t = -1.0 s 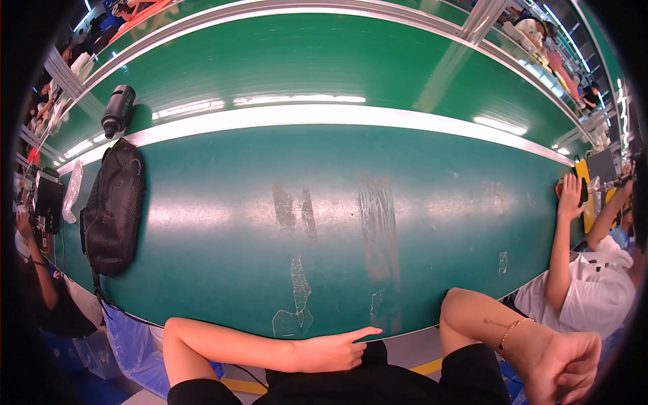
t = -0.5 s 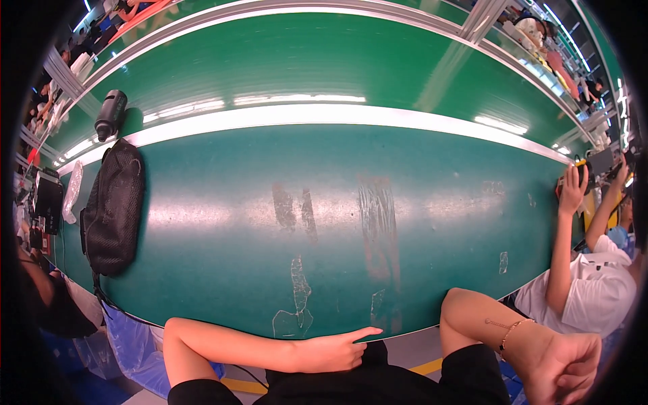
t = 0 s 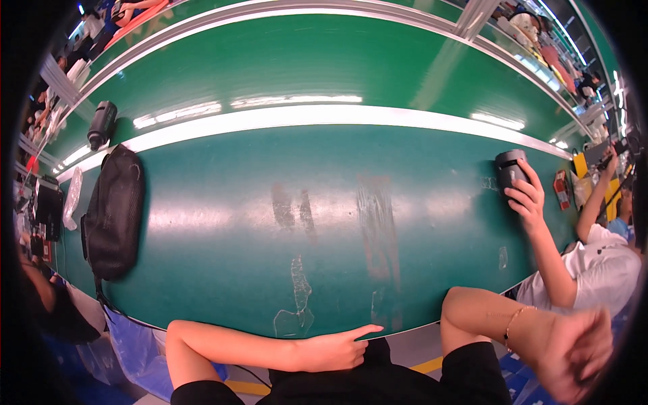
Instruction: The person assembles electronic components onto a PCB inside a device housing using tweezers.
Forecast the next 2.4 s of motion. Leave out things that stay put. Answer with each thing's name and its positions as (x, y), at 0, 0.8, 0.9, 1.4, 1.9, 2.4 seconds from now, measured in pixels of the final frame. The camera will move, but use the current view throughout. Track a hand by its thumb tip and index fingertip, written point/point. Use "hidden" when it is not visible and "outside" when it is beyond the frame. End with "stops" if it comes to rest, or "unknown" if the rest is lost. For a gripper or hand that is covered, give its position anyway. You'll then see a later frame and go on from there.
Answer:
black cylindrical device housing with green PCB: (511, 172) (513, 172) (510, 174) (365, 278) (355, 319) (354, 321)
left hand: (346, 354)/(350, 351) (375, 348)/(395, 336) (374, 330)/(389, 299) (345, 289)/(339, 227) (349, 263)/(391, 281) (343, 258)/(368, 281)

